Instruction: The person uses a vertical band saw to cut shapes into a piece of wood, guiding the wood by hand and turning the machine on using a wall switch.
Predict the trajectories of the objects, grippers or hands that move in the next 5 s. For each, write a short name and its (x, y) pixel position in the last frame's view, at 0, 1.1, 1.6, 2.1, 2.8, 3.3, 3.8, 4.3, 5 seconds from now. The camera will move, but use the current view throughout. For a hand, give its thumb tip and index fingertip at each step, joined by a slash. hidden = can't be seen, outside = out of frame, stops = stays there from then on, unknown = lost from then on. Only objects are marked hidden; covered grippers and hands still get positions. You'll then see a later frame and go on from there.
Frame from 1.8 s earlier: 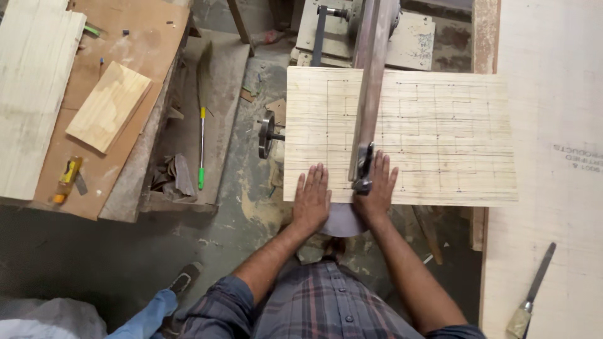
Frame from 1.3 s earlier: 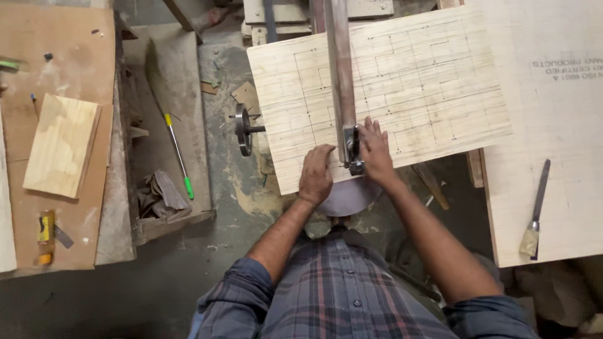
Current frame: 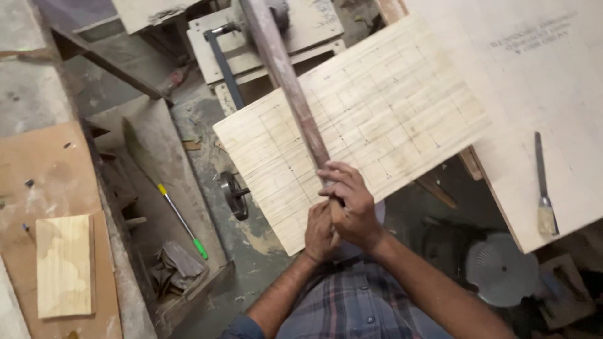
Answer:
wooden board with pencilled pattern: (352, 132) (374, 133) (373, 119) (360, 142) (343, 153) (343, 153) (346, 149) (337, 138) (331, 149)
left hand: (346, 225)/(342, 204) (312, 205)/(311, 188) (256, 208)/(254, 221) (301, 213)/(294, 208) (331, 197)/(335, 192) (331, 199)/(333, 196) (326, 209)/(317, 203) (337, 205)/(334, 198) (343, 207)/(344, 201)
right hand: (334, 195)/(325, 193) (436, 152)/(418, 160) (461, 146)/(446, 130) (440, 177)/(426, 160) (418, 200)/(406, 185) (416, 199)/(405, 184) (403, 210)/(395, 192) (398, 209)/(396, 218) (316, 170)/(334, 138)

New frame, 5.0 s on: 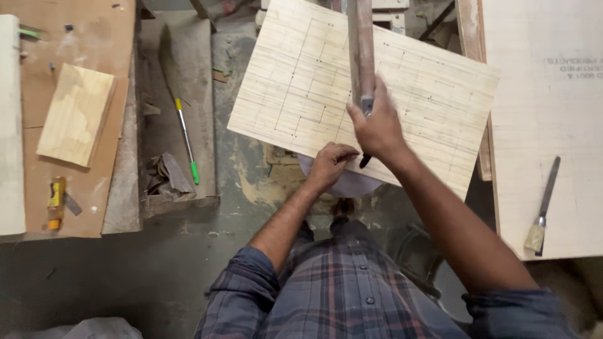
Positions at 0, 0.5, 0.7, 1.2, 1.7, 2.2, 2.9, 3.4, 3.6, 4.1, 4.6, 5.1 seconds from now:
wooden board with pencilled pattern: (366, 94) (366, 94) (366, 94) (366, 94) (376, 96) (383, 102) (379, 97) (363, 97) (330, 100) (280, 125) (284, 122) (280, 125)
left hand: (353, 158)/(356, 152) (353, 153)/(356, 147) (358, 152)/(359, 147) (361, 158)/(364, 153) (360, 165)/(357, 137) (362, 167)/(359, 139) (344, 155)/(341, 129) (247, 123)/(237, 138) (253, 178)/(238, 191) (312, 246)/(311, 242) (287, 242)/(283, 231) (285, 245)/(281, 232)
right hand: (351, 93)/(380, 67) (354, 105)/(376, 84) (357, 103)/(378, 86) (424, 151)/(390, 129) (492, 112)/(477, 104) (439, 194)/(450, 186) (381, 151)/(402, 131) (376, 151)/(395, 123) (367, 140)/(380, 108) (351, 125)/(355, 116) (361, 141)/(359, 120) (359, 139)/(361, 120)

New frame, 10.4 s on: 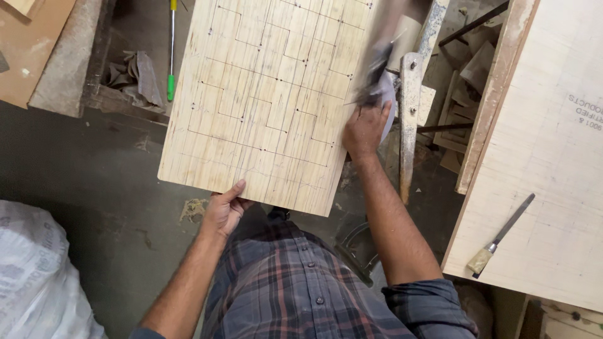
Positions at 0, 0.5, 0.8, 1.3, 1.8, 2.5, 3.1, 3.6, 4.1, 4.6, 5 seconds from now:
wooden board with pencilled pattern: (273, 62) (273, 56) (274, 53) (275, 51) (276, 49) (278, 48) (280, 47) (281, 44) (275, 51) (283, 37) (281, 37)
left hand: (241, 182)/(242, 171) (241, 179)/(242, 167) (243, 177)/(243, 165) (244, 175)/(244, 163) (246, 172)/(246, 159) (247, 168)/(247, 157) (248, 165)/(249, 153) (250, 165)/(251, 154) (247, 176)/(246, 161) (251, 160)/(251, 147) (251, 158)/(250, 146)
right hand: (358, 103)/(360, 93) (359, 106)/(362, 102) (363, 99)/(372, 82) (363, 103)/(389, 84) (364, 104)/(394, 79) (370, 92)/(399, 81) (375, 92)/(384, 72) (369, 94)/(383, 68) (361, 105)/(390, 86) (365, 86)/(374, 59) (363, 80)/(381, 49)

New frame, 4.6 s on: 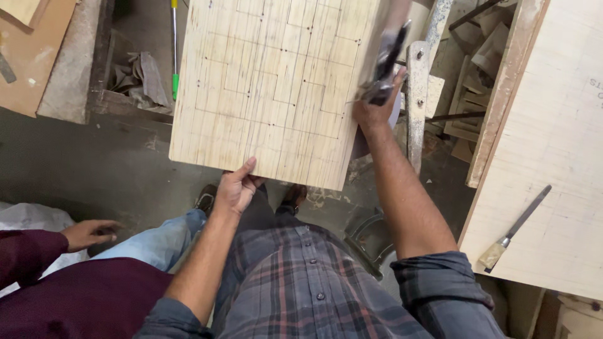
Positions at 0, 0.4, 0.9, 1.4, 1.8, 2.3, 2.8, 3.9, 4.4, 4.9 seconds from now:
wooden board with pencilled pattern: (281, 36) (280, 36) (281, 32) (281, 27) (277, 47) (294, 51) (376, 34) (371, 37) (369, 41) (366, 43)
left hand: (251, 161)/(251, 148) (251, 159)/(250, 146) (250, 156)/(249, 144) (253, 153)/(252, 141) (247, 185)/(247, 170) (198, 132)/(182, 115) (345, 105)/(338, 70) (334, 108)/(330, 76) (330, 107)/(327, 75) (328, 93)/(340, 80)
right hand: (366, 83)/(374, 55) (364, 78)/(381, 46) (366, 80)/(394, 55) (375, 64)/(400, 50) (359, 102)/(358, 92) (343, 125)/(360, 106) (337, 143)/(353, 119) (420, 164)/(411, 172) (366, 107)/(382, 79) (422, 66)/(400, 64)

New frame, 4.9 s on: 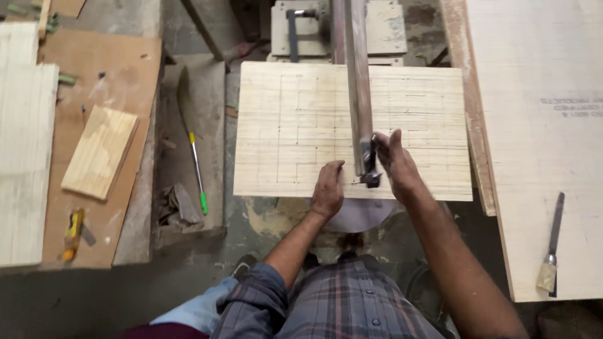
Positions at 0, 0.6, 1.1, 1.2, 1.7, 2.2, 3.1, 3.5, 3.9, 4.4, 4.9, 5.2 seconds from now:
wooden board with pencilled pattern: (351, 130) (349, 122) (349, 122) (349, 122) (349, 122) (336, 122) (365, 134) (361, 137) (360, 144) (365, 142) stops
left hand: (335, 175)/(341, 162) (338, 175)/(344, 159) (346, 180)/(350, 164) (348, 180)/(352, 166) (345, 181)/(353, 166) (322, 179)/(318, 161) (275, 135)/(275, 133) (345, 189)/(347, 186) (336, 175)/(338, 172) (329, 173)/(335, 168) (329, 169)/(333, 164) (328, 170)/(333, 163)
right hand: (398, 138)/(383, 137) (361, 127)/(368, 114) (356, 128)/(349, 120) (356, 131)/(348, 131) (322, 156)/(336, 119) (423, 134)/(437, 109) (454, 195)/(453, 205) (443, 210)/(428, 212) (436, 216)/(424, 219) (438, 210)/(427, 219) (437, 206)/(427, 214) (439, 205)/(428, 212)

